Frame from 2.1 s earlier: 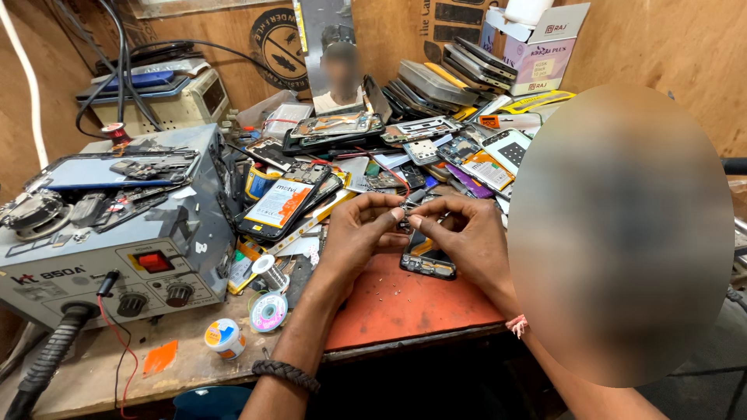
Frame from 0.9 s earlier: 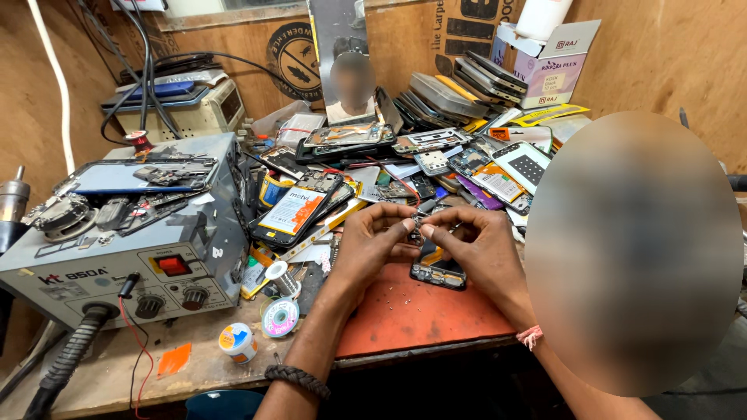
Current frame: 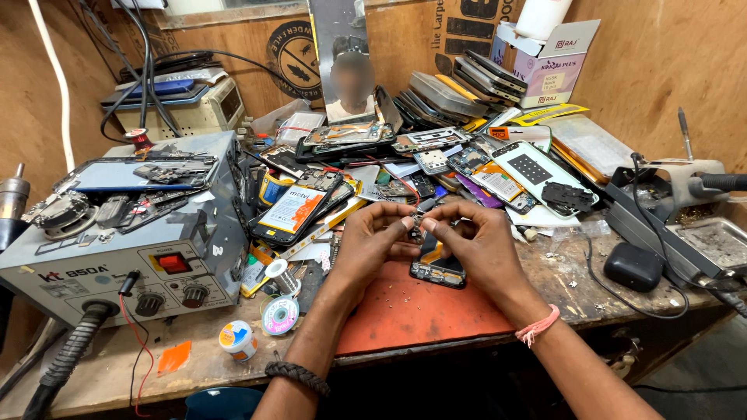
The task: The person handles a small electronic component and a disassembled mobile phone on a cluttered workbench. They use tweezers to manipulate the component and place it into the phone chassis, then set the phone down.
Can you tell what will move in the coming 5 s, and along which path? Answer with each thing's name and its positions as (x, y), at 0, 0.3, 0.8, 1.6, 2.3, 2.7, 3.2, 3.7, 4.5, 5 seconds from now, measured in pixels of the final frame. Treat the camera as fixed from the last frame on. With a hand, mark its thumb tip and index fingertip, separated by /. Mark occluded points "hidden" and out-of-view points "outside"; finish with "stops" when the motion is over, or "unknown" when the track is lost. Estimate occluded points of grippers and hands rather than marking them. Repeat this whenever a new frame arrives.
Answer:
small circuit board component: (416, 226) (416, 227) (418, 230) (417, 230) (419, 232) (417, 232) (394, 225) (392, 228) (406, 224) hidden
left hand: (410, 218)/(415, 213) (409, 218)/(415, 213) (414, 223)/(416, 216) (410, 222)/(414, 214) (416, 227)/(417, 221) (412, 227)/(413, 221) (387, 219)/(403, 208) (384, 225)/(402, 218) (411, 225)/(412, 215) (419, 232)/(427, 222)
right hand: (427, 226)/(428, 220) (424, 228)/(424, 221) (426, 227)/(426, 221) (426, 228)/(425, 221) (425, 231)/(428, 223) (425, 229)/(428, 222) (452, 208)/(452, 204) (468, 201)/(467, 196) (471, 208)/(467, 199) (470, 208)/(466, 200)

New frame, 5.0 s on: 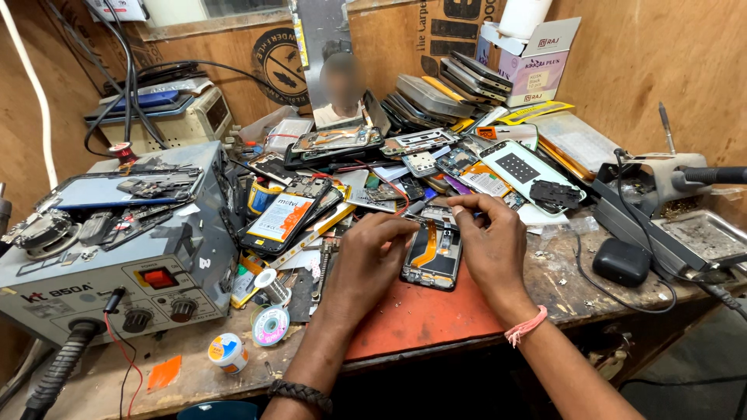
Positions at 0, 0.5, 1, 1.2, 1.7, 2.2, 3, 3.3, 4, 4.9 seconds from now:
small circuit board component: hidden hidden hidden hidden (389, 224) (404, 226) (408, 228) (409, 227) (408, 221) (399, 215)
left hand: (408, 236)/(415, 225) (410, 244)/(422, 235) (401, 250)/(422, 239) (403, 247)/(422, 237) (392, 225)/(388, 203) (395, 220)/(405, 211) (404, 224)/(410, 213) (405, 227)/(410, 216) (400, 224)/(405, 215) (398, 216)/(409, 216)
right hand: (458, 210)/(453, 202) (457, 208)/(451, 199) (456, 210)/(450, 203) (455, 210)/(450, 203) (449, 207)/(437, 200) (418, 225)/(416, 218) (419, 227)/(420, 229) (420, 225)/(419, 229) (423, 223)/(424, 227) (423, 217)/(425, 215)

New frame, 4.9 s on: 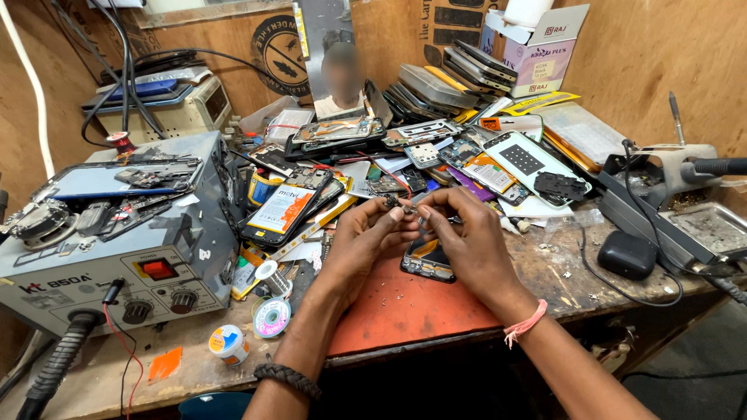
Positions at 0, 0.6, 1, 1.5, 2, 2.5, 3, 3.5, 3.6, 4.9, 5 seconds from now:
small circuit board component: (400, 207) (402, 212) (401, 212) (400, 214) (401, 214) (401, 215) (402, 216) (404, 219) (405, 223) (402, 213) (403, 213)
left hand: (399, 208)/(410, 208) (406, 214)/(404, 205) (405, 215)/(403, 205) (405, 218)/(403, 206) (401, 221)/(403, 210) (400, 220)/(403, 209) (399, 221)/(404, 210) (398, 226)/(404, 210) (404, 226)/(406, 214) (407, 218)/(404, 211) (408, 219)/(403, 211)
right hand: (425, 209)/(427, 207) (423, 211)/(422, 205) (423, 211)/(422, 201) (422, 214)/(423, 200) (421, 214)/(419, 207) (423, 211)/(422, 206) (422, 212)/(422, 209) (422, 217)/(420, 210) (421, 218)/(422, 210) (437, 204)/(441, 194) (439, 203)/(440, 194)

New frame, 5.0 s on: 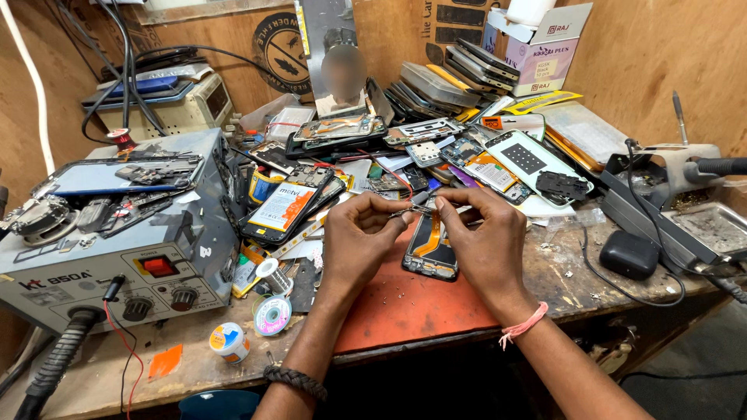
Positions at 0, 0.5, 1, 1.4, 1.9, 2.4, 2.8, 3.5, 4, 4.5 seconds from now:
small circuit board component: (404, 211) (402, 216) (404, 224) hidden hidden hidden (385, 232) hidden hidden hidden
phone chassis with orange flex cable: (433, 240) (433, 240) (433, 240) (433, 240) (433, 240) (433, 240) (433, 240) (437, 236) (425, 233) (419, 202)
left hand: (409, 217)/(404, 209) (411, 219)/(405, 211) (413, 229)/(416, 217) (418, 234)/(420, 222) (418, 239)/(422, 233) (417, 237)/(424, 229) (393, 231)/(388, 227) (412, 230)/(401, 237) (399, 226)/(390, 213) (388, 204)/(379, 178)
right hand: (440, 202)/(441, 192) (442, 201)/(443, 191) (446, 198)/(448, 193) (449, 198)/(450, 193) (449, 199)/(452, 193) (449, 200)/(450, 194) (464, 192)/(467, 187) (478, 205)/(474, 203) (459, 207)/(467, 202) (453, 194)/(456, 197)

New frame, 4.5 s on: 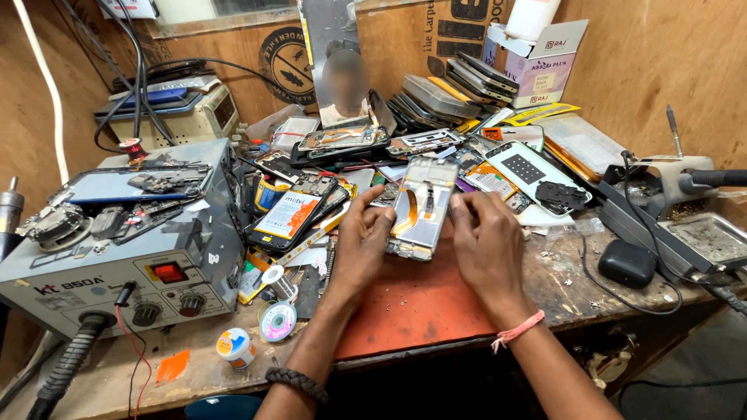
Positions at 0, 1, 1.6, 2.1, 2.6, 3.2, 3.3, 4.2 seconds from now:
small circuit board component: hidden (383, 239) (383, 239) (380, 234) (397, 214) (405, 212) (409, 215) (417, 230)
phone chassis with orange flex cable: (421, 209) (427, 202) (447, 201) (455, 210) (449, 210) (445, 202) stops
left hand: (392, 211)/(382, 186) (376, 212)/(372, 179) (352, 217)/(371, 203) (383, 239)/(380, 231) (387, 220)/(398, 196) (406, 222)/(402, 202) (410, 220)/(405, 209) (406, 216)/(407, 222)
right hand: (455, 201)/(458, 204) (436, 215)/(426, 207) (458, 204)/(445, 197) (472, 200)/(454, 203) (461, 202)/(445, 199) (450, 210)/(442, 197) (451, 209)/(444, 192) (454, 211)/(449, 190)

